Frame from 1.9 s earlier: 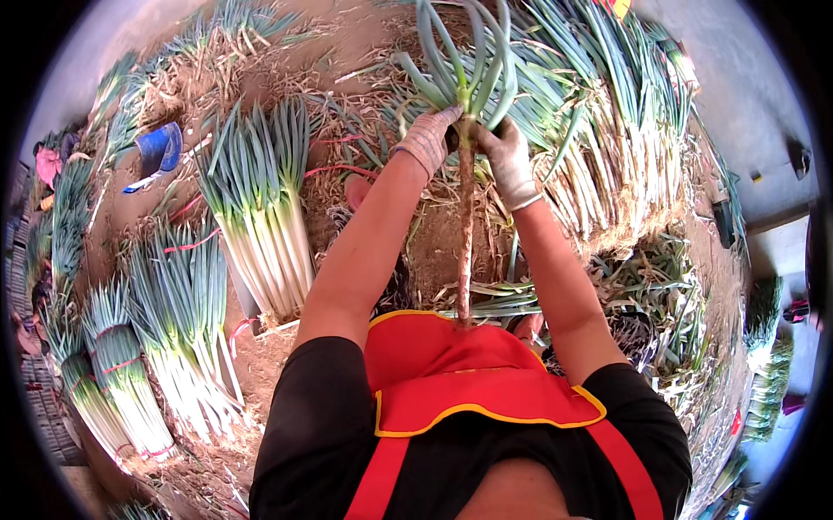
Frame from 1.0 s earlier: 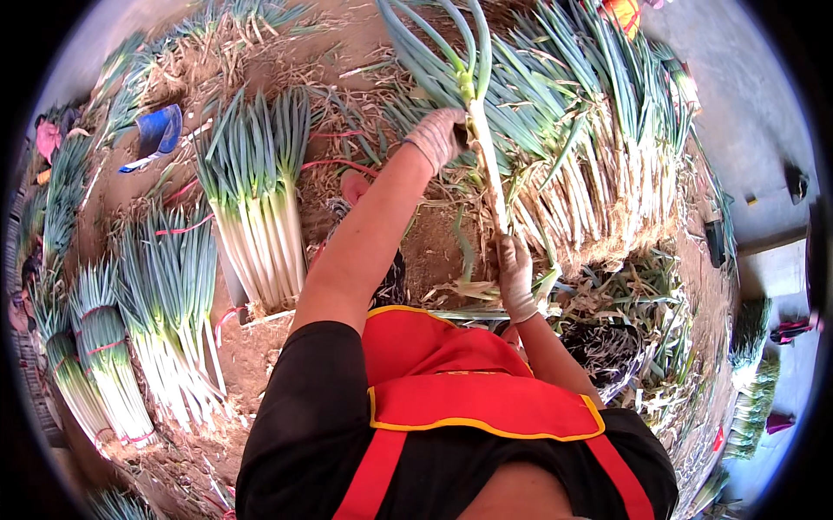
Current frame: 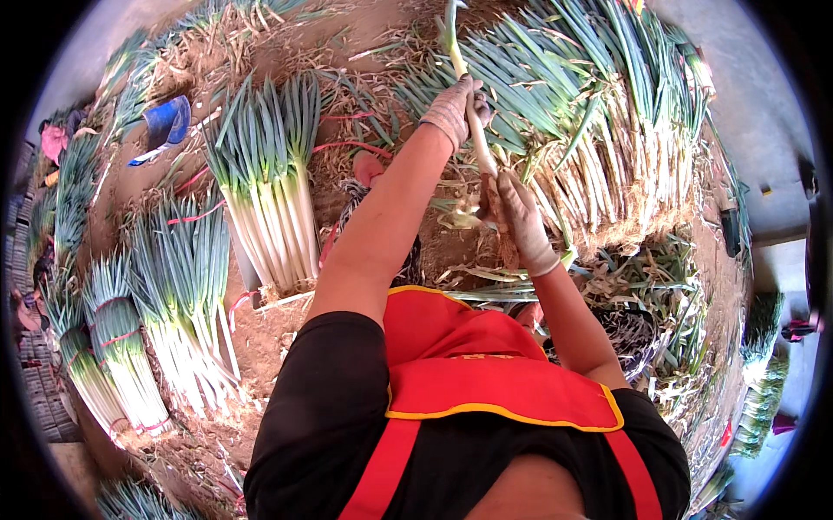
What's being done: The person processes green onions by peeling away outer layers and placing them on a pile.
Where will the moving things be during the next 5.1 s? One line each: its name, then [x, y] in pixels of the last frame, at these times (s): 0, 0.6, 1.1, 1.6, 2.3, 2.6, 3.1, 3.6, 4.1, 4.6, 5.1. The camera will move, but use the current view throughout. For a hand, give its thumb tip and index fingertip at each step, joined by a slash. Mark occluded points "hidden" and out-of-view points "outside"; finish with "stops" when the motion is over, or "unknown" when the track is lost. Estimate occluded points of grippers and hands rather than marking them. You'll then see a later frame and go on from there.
green onion: [463, 81] [453, 87] [416, 57] [469, 45] [337, 2] [252, 101] [302, 174] [298, 181] stops
left hand: [468, 75]/[482, 85] [448, 75]/[464, 84] [425, 55]/[433, 65] [507, 91]/[495, 80] [359, 47]/[346, 35] [267, 135]/[256, 114] [315, 217]/[306, 208] [315, 227]/[301, 224] [269, 269]/[252, 271] [264, 290]/[261, 289] [272, 286]/[254, 275]
right hand: [504, 180]/[487, 175] [533, 255]/[526, 248] [563, 275]/[553, 273] [511, 192]/[509, 186] [494, 271]/[493, 269] [495, 278]/[493, 278] [491, 282]/[490, 279] [486, 284]/[485, 282] [486, 286]/[484, 283] [492, 296]/[489, 293] [485, 296]/[485, 296]

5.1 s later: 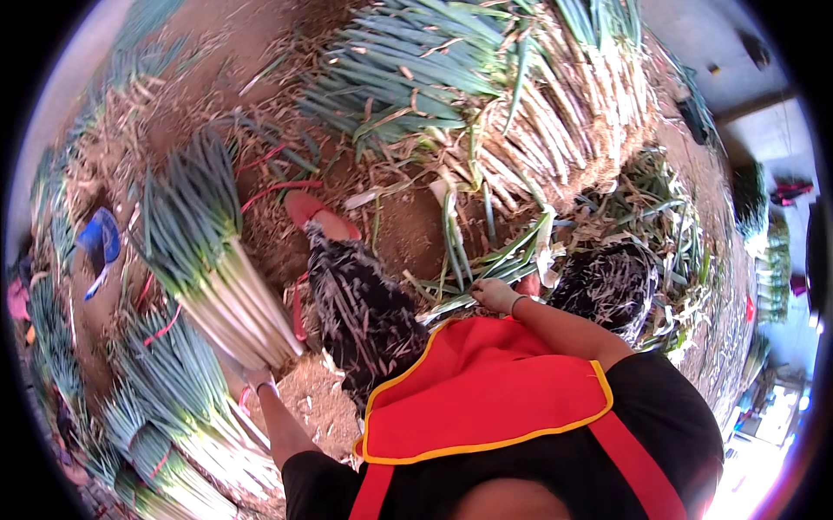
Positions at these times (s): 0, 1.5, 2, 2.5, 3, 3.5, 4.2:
green onion: hidden [534, 89] [515, 126] [420, 119] [342, 123] [363, 96] [334, 12]
left hand: [265, 365]/[244, 361] [291, 139]/[273, 115] [483, 103]/[483, 106] [394, 75]/[403, 73] [307, 77]/[322, 71] [307, 72]/[341, 60] [461, 215]/[451, 215]
right hand: [473, 294]/[473, 291] [572, 133]/[564, 135] [511, 221]/[503, 222] [425, 111]/[433, 100] [477, 280]/[481, 261] [471, 244]/[458, 237] [496, 163]/[490, 149]

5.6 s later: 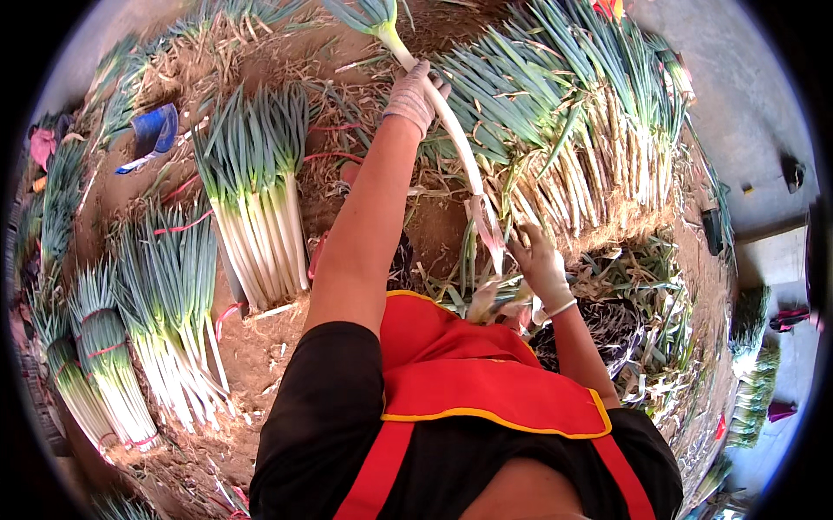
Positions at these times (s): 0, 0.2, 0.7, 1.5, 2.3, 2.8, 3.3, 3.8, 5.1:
green onion: [409, 62] [426, 55] [451, 37] [434, 64] [244, 75] [223, 215] [236, 221] [232, 221] [229, 220]
left hand: [430, 64]/[430, 68] [453, 70]/[440, 62] [494, 94]/[483, 86] [467, 89]/[464, 83] [262, 109]/[252, 101] [254, 242]/[243, 239] [256, 251]/[239, 243] [253, 257]/[235, 243] [251, 251]/[242, 227]
right hand: [512, 245]/[523, 231] [486, 181]/[504, 168] [503, 162]/[492, 162] [480, 182]/[474, 182] [501, 278]/[504, 274] [501, 288]/[503, 292] [496, 294]/[497, 294] [493, 300]/[494, 302] [475, 299]/[480, 304]

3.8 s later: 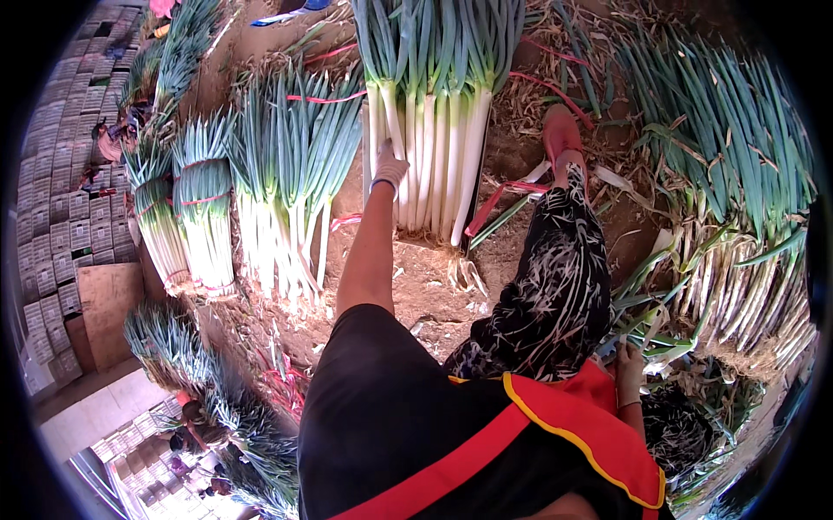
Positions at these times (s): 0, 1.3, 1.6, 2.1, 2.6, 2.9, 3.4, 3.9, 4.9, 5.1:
bunch of peeled onion leaves: hidden [653, 327] [653, 327] [653, 327] [653, 327] [653, 327] [657, 364] [703, 391] hidden hidden
left hand: [404, 158]/[386, 135] [403, 154]/[401, 122] [403, 149]/[402, 127] [384, 175]/[373, 168] [351, 200]/[347, 178] [382, 181]/[361, 166] unknown
right hand: [619, 345]/[619, 344] [607, 339]/[607, 341] [613, 328]/[608, 331] [619, 329]/[615, 331] [603, 334]/[608, 322] [594, 304]/[610, 275] [653, 370]/[659, 367] [710, 403]/[720, 401] [776, 342]/[781, 330] [770, 330]/[781, 324]

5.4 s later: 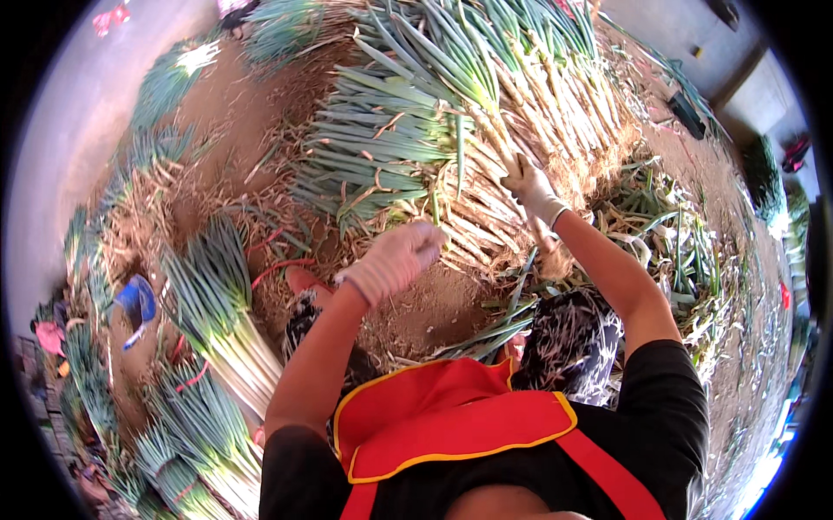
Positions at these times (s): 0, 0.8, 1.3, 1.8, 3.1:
green onion: [497, 127] [355, 181] [339, 220] [317, 231] [287, 208]
left hand: [439, 246]/[442, 239] [390, 244]/[392, 254] [313, 205]/[319, 196] [290, 200]/[295, 194] [276, 201]/[293, 194]
right hand: [504, 177]/[518, 156] [392, 263]/[399, 238] [333, 221]/[346, 208] [413, 319]/[415, 312] [385, 285]/[390, 270]

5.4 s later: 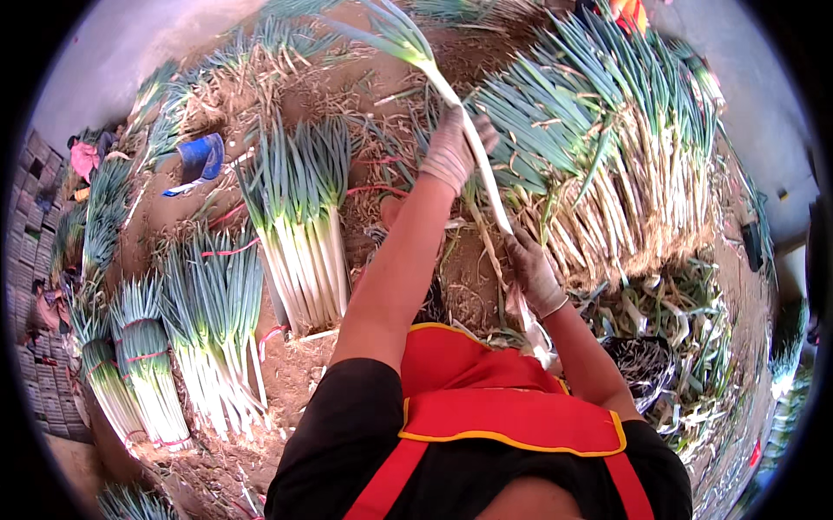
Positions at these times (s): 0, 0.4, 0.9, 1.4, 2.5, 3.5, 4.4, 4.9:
green onion: [440, 82] [450, 110] [369, 83] [236, 178] [268, 263] hidden hidden hidden
green onion: [470, 199] [470, 199] [470, 199] [470, 199] [470, 199] [465, 188] [555, 159] [542, 169]
left hand: [453, 102]/[463, 112] [472, 123]/[471, 122] [377, 90]/[380, 90] [254, 202]/[253, 199] [277, 292]/[268, 291] [311, 199]/[307, 190] [560, 192]/[558, 183] [528, 157]/[525, 158]
right hand: [512, 246]/[507, 231] [515, 255]/[510, 245] [563, 325]/[556, 327] [518, 323]/[517, 322] [522, 334]/[523, 330] [492, 241]/[490, 252] [568, 239]/[558, 243] [551, 256]/[556, 236]

